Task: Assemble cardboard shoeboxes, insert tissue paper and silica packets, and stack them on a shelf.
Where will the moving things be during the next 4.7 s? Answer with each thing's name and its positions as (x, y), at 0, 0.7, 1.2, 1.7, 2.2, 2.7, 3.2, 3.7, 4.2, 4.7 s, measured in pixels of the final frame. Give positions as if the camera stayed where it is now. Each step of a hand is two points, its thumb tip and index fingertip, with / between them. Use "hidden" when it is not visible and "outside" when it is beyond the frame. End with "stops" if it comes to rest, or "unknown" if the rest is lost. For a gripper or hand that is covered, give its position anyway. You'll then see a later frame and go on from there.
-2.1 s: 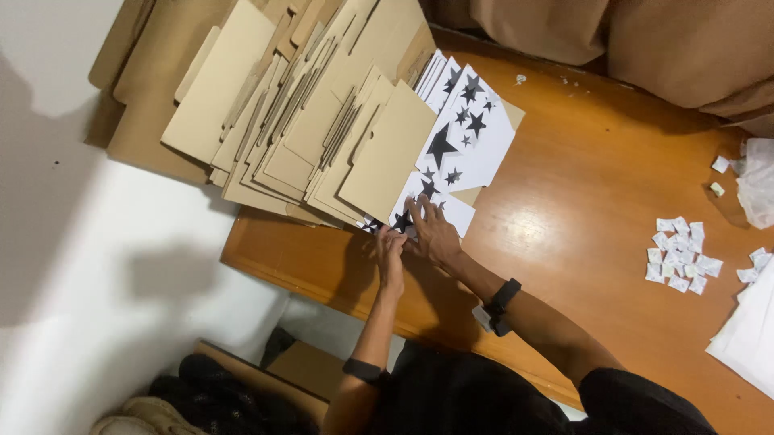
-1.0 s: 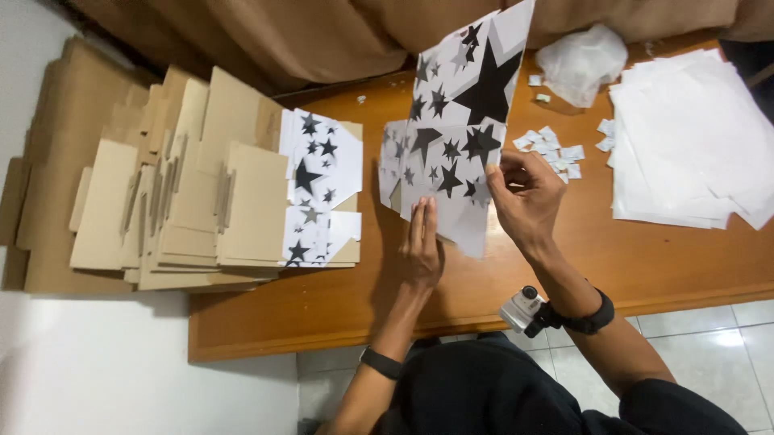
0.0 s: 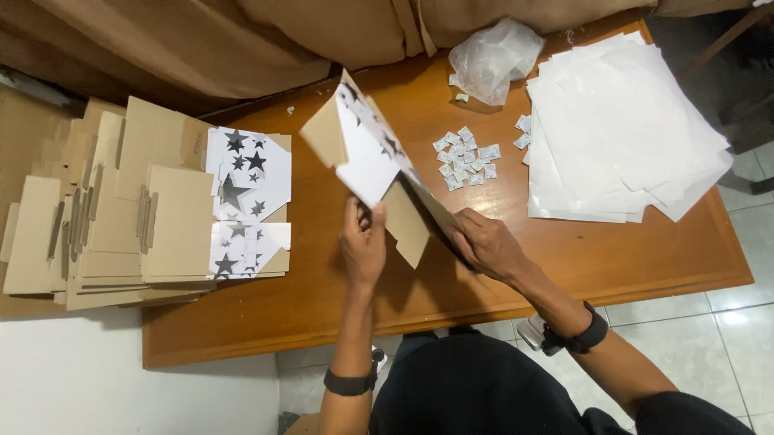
star-patterned cardboard shoebox: (387, 169) (421, 210) (409, 215) (406, 222) (397, 213) (401, 218) (405, 220) (405, 220) (408, 214) (411, 216)
left hand: (379, 205)/(375, 199) (366, 250)/(353, 213) (381, 247)/(364, 208) (397, 231)/(366, 193) (393, 241)/(378, 200) (409, 252)/(382, 208) (408, 243)/(394, 208) (411, 243)/(396, 208) (419, 238)/(412, 208) (420, 237)/(416, 211)
right hand: (451, 232)/(450, 222) (475, 165)/(481, 180) (436, 184)/(448, 191) (414, 202)/(425, 167) (389, 186)/(405, 147) (391, 213)/(396, 168) (405, 233)/(403, 166) (411, 236)/(412, 176) (432, 268)/(429, 261) (436, 266)/(437, 255)

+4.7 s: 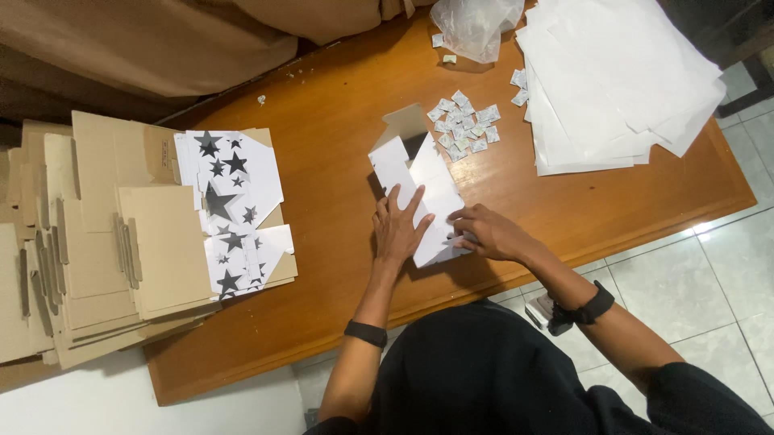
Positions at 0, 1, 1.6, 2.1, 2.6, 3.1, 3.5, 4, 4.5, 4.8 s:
star-patterned cardboard shoebox: (420, 197) (424, 211) (437, 223) (436, 222) (436, 224) (432, 224) (435, 226) stops
left hand: (433, 218)/(423, 191) (368, 192)/(361, 172) (388, 254)/(378, 223) (425, 233)/(418, 206) (429, 238)/(428, 228) (407, 224)/(393, 199) (398, 232)/(399, 200) (407, 230)/(402, 202) (410, 221)/(401, 199) (407, 237)/(406, 212)
right hand: (456, 246)/(455, 234) (465, 218)/(468, 203) (466, 195)/(463, 179) (459, 214)/(458, 182) (450, 207)/(459, 177) (451, 215)/(455, 186) (454, 213)/(456, 183) (454, 214)/(456, 183) (456, 217)/(458, 186) (458, 219)/(460, 195)

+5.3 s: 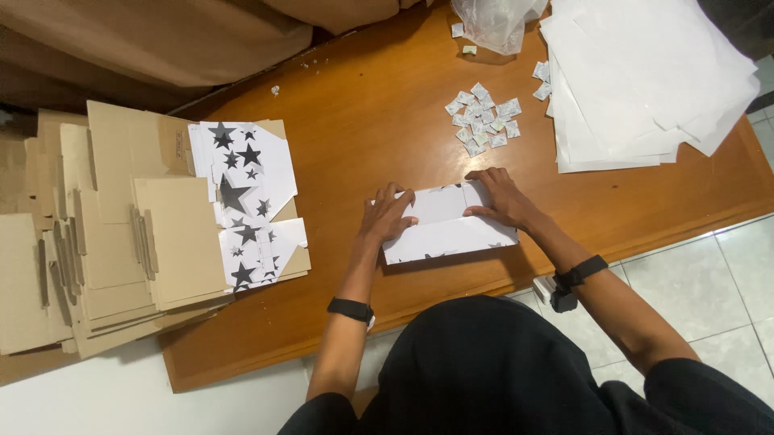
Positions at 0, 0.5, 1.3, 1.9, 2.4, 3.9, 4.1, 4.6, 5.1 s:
star-patterned cardboard shoebox: (446, 224) (447, 224) (444, 227) (440, 233) (420, 194) (436, 200) (433, 200) (423, 202) (423, 202)
left hand: (417, 223)/(411, 206) (418, 226)/(406, 182) (402, 220)/(395, 202) (374, 216)/(376, 230) (353, 229)/(334, 206) (399, 249)/(386, 235) (400, 251)/(385, 237) (401, 240)/(383, 218) (565, 193)/(542, 158)
right hand: (464, 215)/(469, 178) (465, 214)/(473, 174) (466, 201)/(465, 179) (474, 188)/(492, 180) (486, 202)/(497, 157) (491, 222)/(506, 187) (493, 224)/(504, 191) (506, 218)/(532, 187) (626, 175)/(651, 145)

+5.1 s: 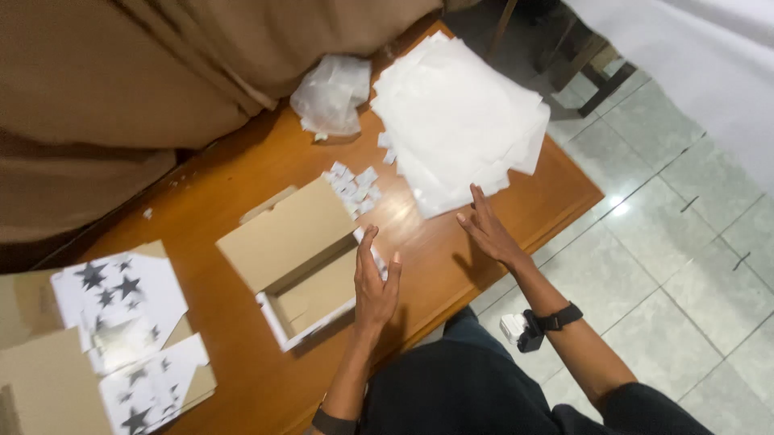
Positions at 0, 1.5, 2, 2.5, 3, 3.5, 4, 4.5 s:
white tissue paper sheet: (449, 126) (449, 126) (449, 126) (449, 126) (466, 126) (474, 131) (437, 165) (390, 268)
left hand: (396, 255)/(373, 228) (503, 135)/(485, 133) (505, 146)/(490, 148) (507, 151)/(487, 150) (483, 180)/(473, 177) (488, 157)/(486, 161) (354, 215)/(356, 210) (305, 291)/(356, 287)
right hand: (458, 216)/(475, 184) (513, 141)/(518, 119) (535, 129)/(546, 122) (529, 136)/(546, 127) (535, 154)/(547, 152) (534, 175)/(529, 145) (499, 186)/(484, 178) (414, 269)/(401, 265)

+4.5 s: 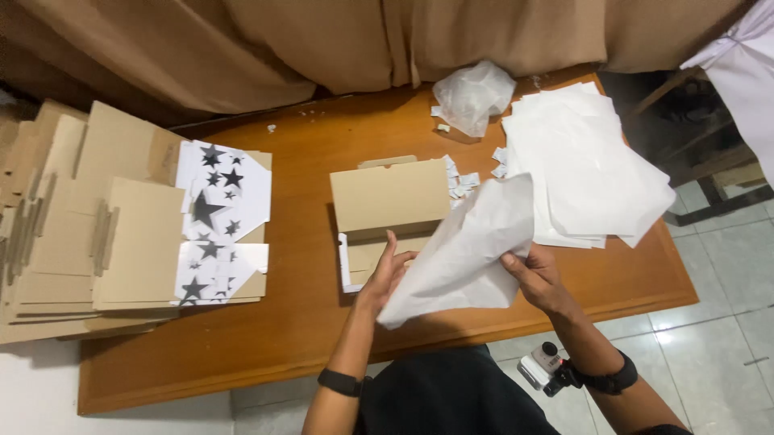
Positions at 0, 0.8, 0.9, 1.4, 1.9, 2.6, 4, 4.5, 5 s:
white tissue paper sheet: (466, 254) (401, 240) (404, 240) (403, 250) (404, 245) (402, 260) (402, 260) (401, 264) (401, 258)
left hand: (389, 234)/(427, 256) (332, 261)/(330, 250) (337, 262)/(334, 251) (343, 267)/(333, 250) (377, 266)/(376, 236) (384, 276)/(381, 240) (372, 267)/(377, 244) (376, 284)/(372, 246) (384, 256)/(384, 240)
right hand: (507, 259)/(494, 252) (461, 235)/(471, 238) (461, 237)/(472, 240) (461, 244)/(481, 224) (424, 253)/(409, 231) (427, 259)/(416, 232) (428, 254)/(429, 239) (427, 273)/(429, 235) (421, 256)/(425, 226)

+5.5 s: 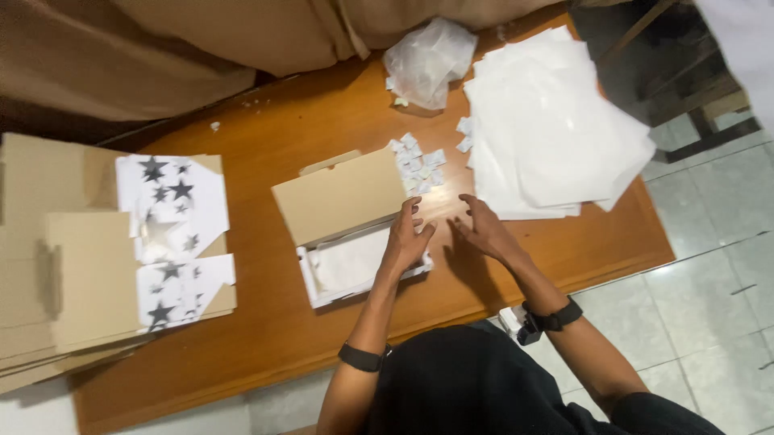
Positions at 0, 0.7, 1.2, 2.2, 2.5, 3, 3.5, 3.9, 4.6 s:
star-patterned cardboard shoebox: (354, 237) (354, 237) (354, 237) (354, 237) (354, 237) (354, 237) (362, 239) (361, 242) (359, 265)
small white silica packet: hidden (436, 174) (436, 189) (452, 193) (408, 231) (369, 256) (361, 266) (361, 266) hidden
small white silica packet: hidden (448, 172) (453, 175) (472, 193) (426, 225) (431, 214) stops
left hand: (433, 224)/(418, 198) (462, 186)/(438, 178) (454, 195)/(446, 191) (458, 197)/(448, 181) (405, 228)/(401, 224) (365, 257)/(362, 256) (297, 239)/(278, 230) (286, 232)/(292, 223) (295, 277)/(298, 270)
right hand: (458, 224)/(463, 194) (464, 181)/(460, 163) (463, 179)/(455, 165) (464, 194)/(460, 184) (412, 228)/(411, 219) (371, 256)/(369, 248) (401, 215)/(411, 195) (399, 200)/(406, 187) (403, 247)/(410, 240)

